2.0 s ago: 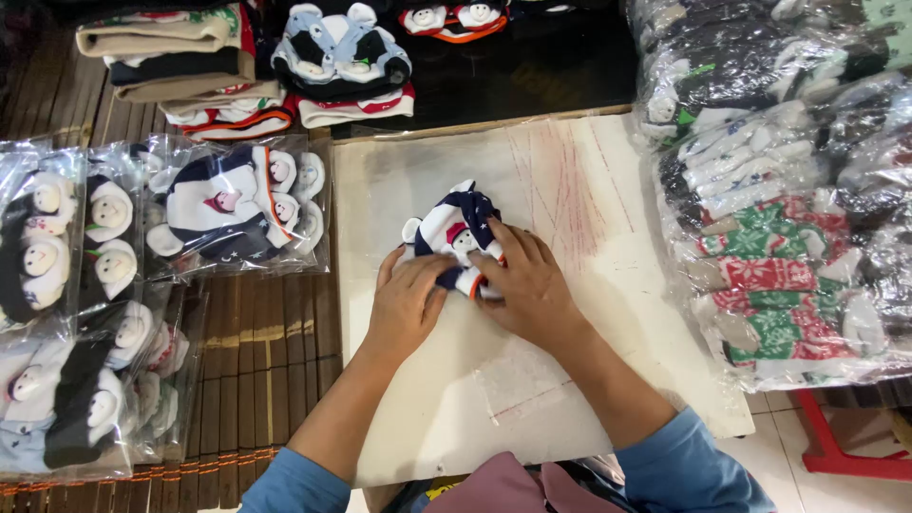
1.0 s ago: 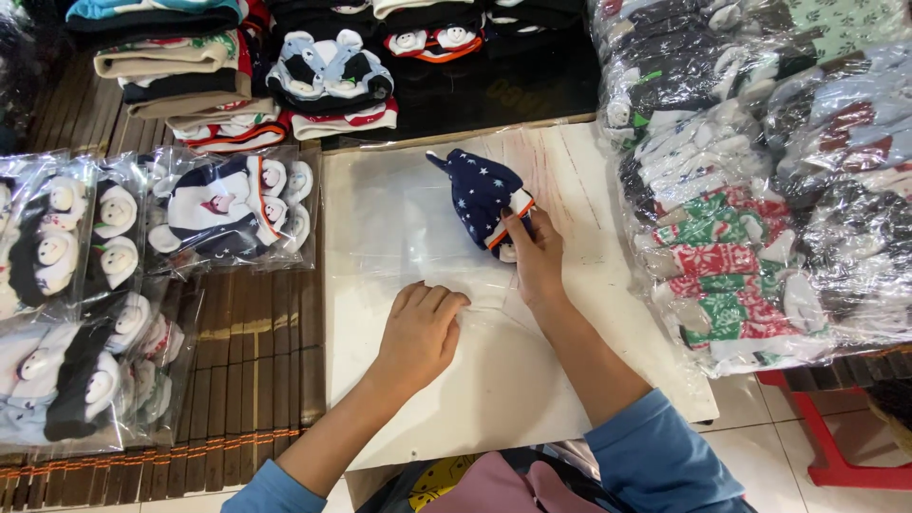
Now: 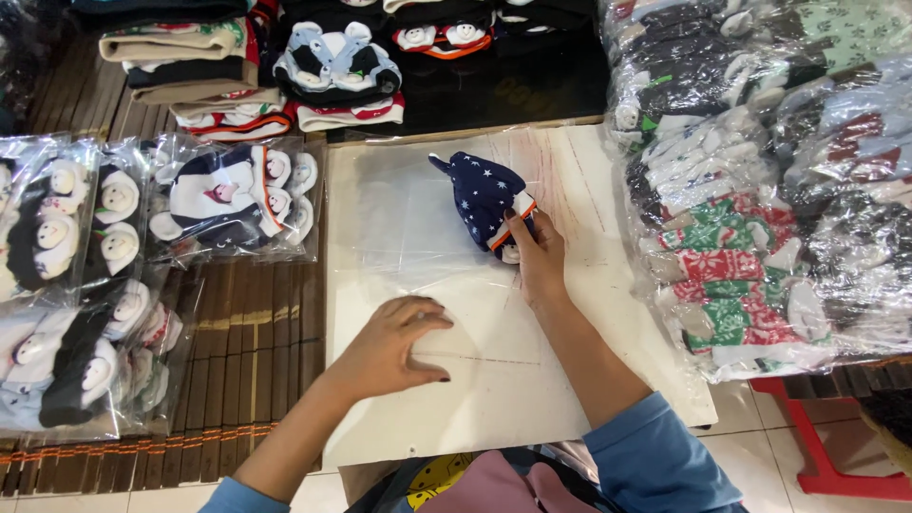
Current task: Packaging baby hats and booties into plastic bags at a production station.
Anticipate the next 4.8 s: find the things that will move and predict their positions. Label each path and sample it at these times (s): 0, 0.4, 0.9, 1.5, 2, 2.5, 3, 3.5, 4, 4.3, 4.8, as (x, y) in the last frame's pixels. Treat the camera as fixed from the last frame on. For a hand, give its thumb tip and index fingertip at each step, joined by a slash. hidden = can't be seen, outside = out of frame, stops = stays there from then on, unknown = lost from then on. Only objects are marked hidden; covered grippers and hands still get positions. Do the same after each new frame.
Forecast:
navy and white baby hat with booties set: (490, 202) (488, 203) (490, 204) (540, 180) (473, 363) (496, 370) (511, 356) (530, 340) (523, 346) (526, 343) (493, 408)
clear plastic bag: (477, 296) (484, 308) (478, 299) (477, 298) (465, 288) (474, 294) (474, 293) (474, 296) (476, 291) (476, 285) (475, 277)
left hand: (447, 380)/(449, 328) (437, 339)/(437, 332) (469, 326)/(455, 288) (413, 293)/(415, 280) (421, 302)/(405, 274) (415, 308)/(425, 296) (416, 313)/(427, 298) (423, 316)/(431, 303) (421, 316)/(431, 303) (424, 321)/(433, 307) (416, 313)/(424, 303)
right hand: (511, 212)/(512, 223) (508, 214)/(511, 221) (509, 212)/(511, 221) (577, 213)/(575, 217) (522, 395)/(515, 372) (543, 395)/(535, 376) (560, 382)/(553, 357) (569, 365)/(562, 343) (563, 374)/(557, 347) (567, 373)/(562, 346) (546, 429)/(538, 399)

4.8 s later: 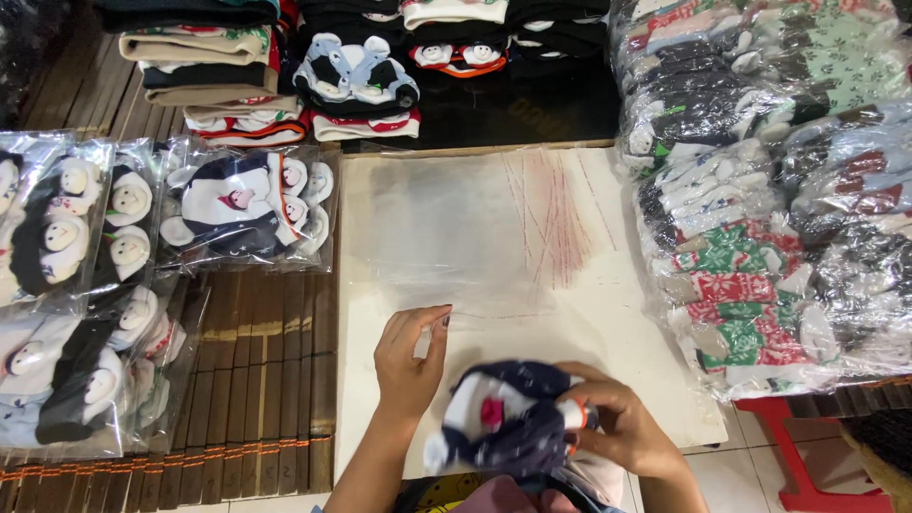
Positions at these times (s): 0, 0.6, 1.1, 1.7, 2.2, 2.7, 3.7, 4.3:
navy and white baby hat with booties set: (510, 419) (559, 346) (596, 339) (532, 445) (514, 425) (503, 390) (518, 368) (521, 348)
clear plastic bag: (496, 288) (492, 288) (465, 284) (483, 309) (478, 297) (479, 296) (477, 298) (485, 297)
left hand: (439, 322)/(447, 312) (442, 323)/(452, 312) (433, 334)/(455, 312) (464, 346)/(459, 352) (453, 329)/(451, 304) (445, 325)/(444, 300) (445, 324)/(447, 303) (448, 326)/(459, 310)
right hand: (564, 441)/(555, 411) (599, 369)/(597, 335) (638, 360)/(623, 336) (605, 462)/(589, 431) (588, 453)/(573, 421) (556, 428)/(546, 401) (560, 403)/(559, 380) (554, 371)/(548, 353)

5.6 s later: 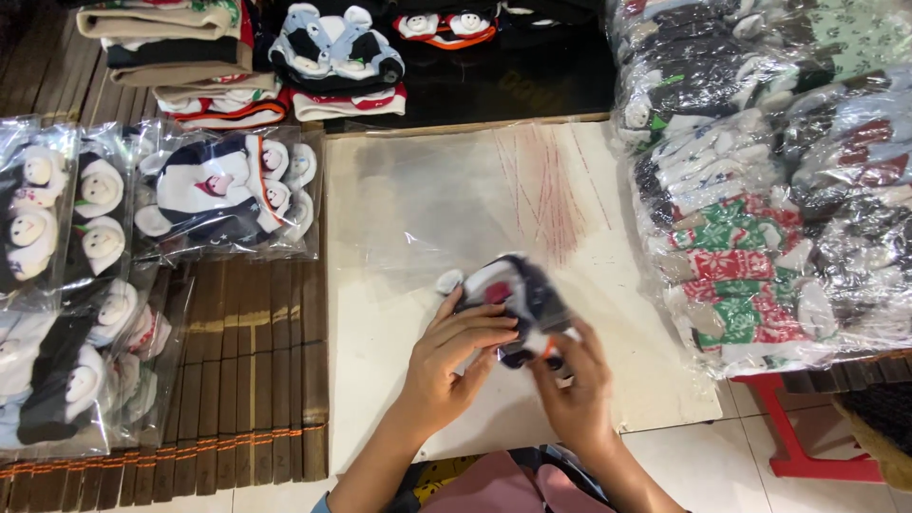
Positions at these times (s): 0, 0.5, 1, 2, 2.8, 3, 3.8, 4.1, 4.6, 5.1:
navy and white baby hat with booties set: (510, 308) (511, 290) (502, 285) (525, 298) (515, 235) (515, 231) (502, 237) stops
clear plastic bag: (477, 288) (511, 280) (503, 288) (524, 301) (517, 263) (518, 262) (506, 268) (506, 259) (504, 268) (504, 268)
left hand: (498, 346)/(514, 338) (532, 363)/(546, 355) (456, 336)/(442, 285) (482, 349)/(443, 284) (470, 337)/(439, 276) (476, 330)/(440, 276) (467, 341)/(458, 285) (464, 339)/(457, 293) (413, 294)/(436, 252) (501, 226)/(493, 192)
right hand: (539, 360)/(544, 343) (560, 323)/(563, 287) (505, 345)/(515, 297) (499, 351)/(504, 302) (502, 271)/(492, 231) (505, 263)/(493, 223) (484, 283)/(481, 243) (498, 267)/(488, 239) (614, 415)/(587, 409) (516, 228)/(527, 188)

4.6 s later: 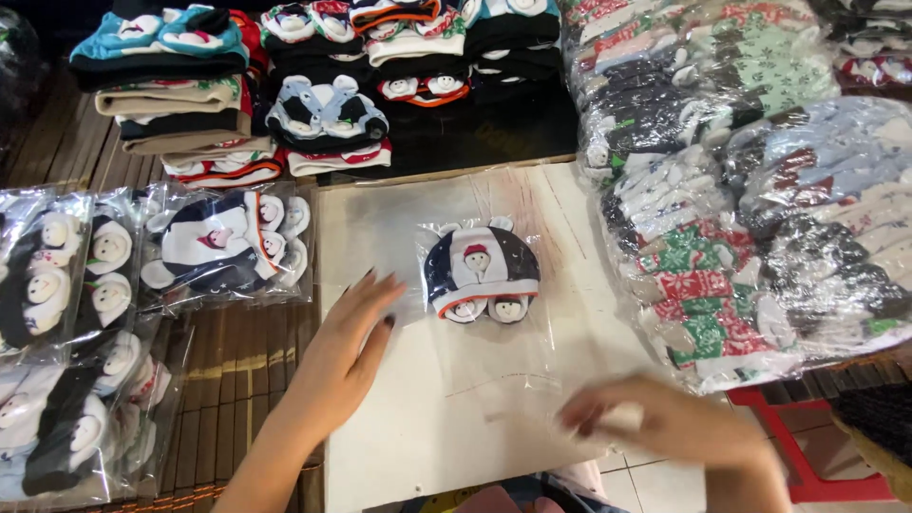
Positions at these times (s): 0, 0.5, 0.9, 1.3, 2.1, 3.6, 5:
left hand: (385, 326)/(406, 286) (477, 257)/(468, 226) (481, 267)/(465, 230) (480, 271)/(464, 232) (486, 284)/(468, 235) (483, 279)/(473, 240) (422, 347)/(425, 348)
right hand: (584, 433)/(560, 429) (491, 258)/(499, 220) (487, 269)/(504, 229) (487, 270)/(505, 233) (496, 263)/(519, 229) (492, 278)/(501, 236) (557, 329)/(554, 328)

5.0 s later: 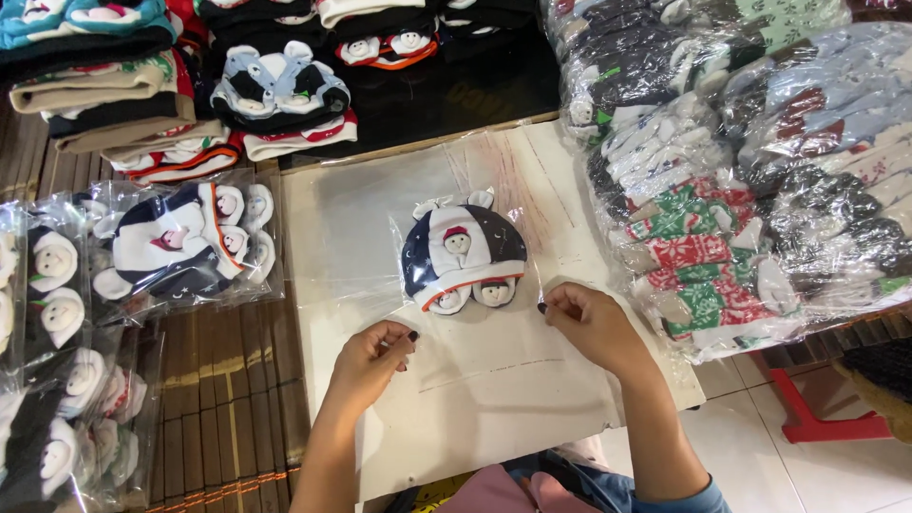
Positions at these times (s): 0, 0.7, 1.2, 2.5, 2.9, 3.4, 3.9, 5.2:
navy and white baby hat with booties set: (463, 256) (462, 242) (463, 260) (463, 260) (463, 260) (463, 260) (454, 267) (441, 258)
clear plastic bag: (470, 282) (466, 251) (464, 266) (464, 266) (464, 266) (464, 266) (456, 271) (441, 262)
left hand: (410, 342)/(414, 341) (387, 299)/(391, 298) (394, 351)/(392, 329) unknown
right hand: (548, 312)/(545, 311) (564, 271)/(560, 267) (571, 308)/(566, 303) (472, 269)/(473, 226) (473, 269)/(472, 227) (474, 270)/(473, 229) (476, 268)/(475, 229) (502, 252)/(489, 219)

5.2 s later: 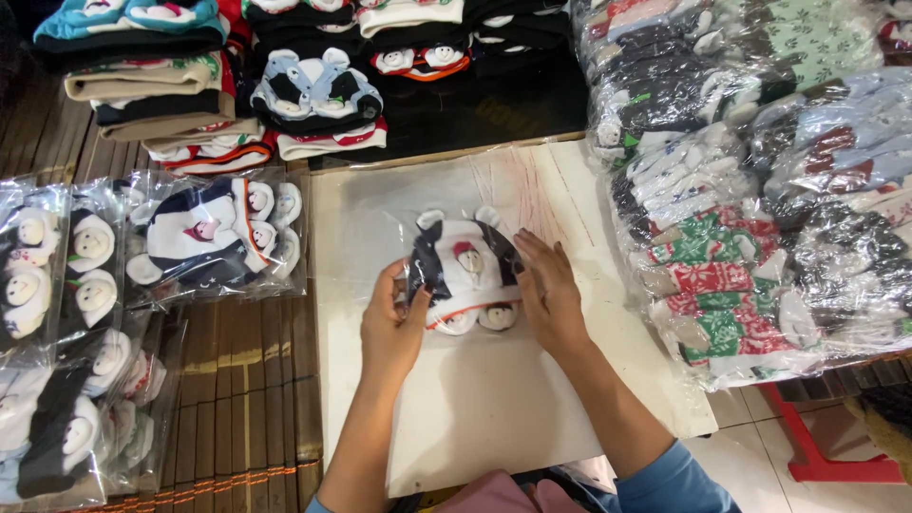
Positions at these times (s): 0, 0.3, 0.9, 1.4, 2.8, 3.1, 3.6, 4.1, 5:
navy and white baby hat with booties set: (465, 271) (323, 209) (164, 228) (175, 229) stops
clear plastic bag: (465, 275) (327, 213) (167, 229) (180, 232) stops
light blue baby hat with booties set: (315, 88) (315, 88) (315, 88) (315, 88) (315, 88) (318, 91) (374, 49) (460, 250) (459, 265)
left hand: (422, 293)/(409, 265) (269, 261)/(233, 243) (210, 273)/(130, 312) (352, 250)/(287, 229) (441, 279)/(427, 248) (440, 277)/(425, 245) (437, 277)/(424, 245) (449, 298)/(428, 257) (429, 308)/(431, 285)
right hand: (525, 270)/(515, 237) (523, 275)/(514, 250) (508, 284)/(500, 262) (502, 284)/(497, 268) (329, 156)/(314, 107) (313, 127)/(305, 108) (406, 34)/(400, 18) (468, 288)/(449, 266) (468, 305)/(452, 272)

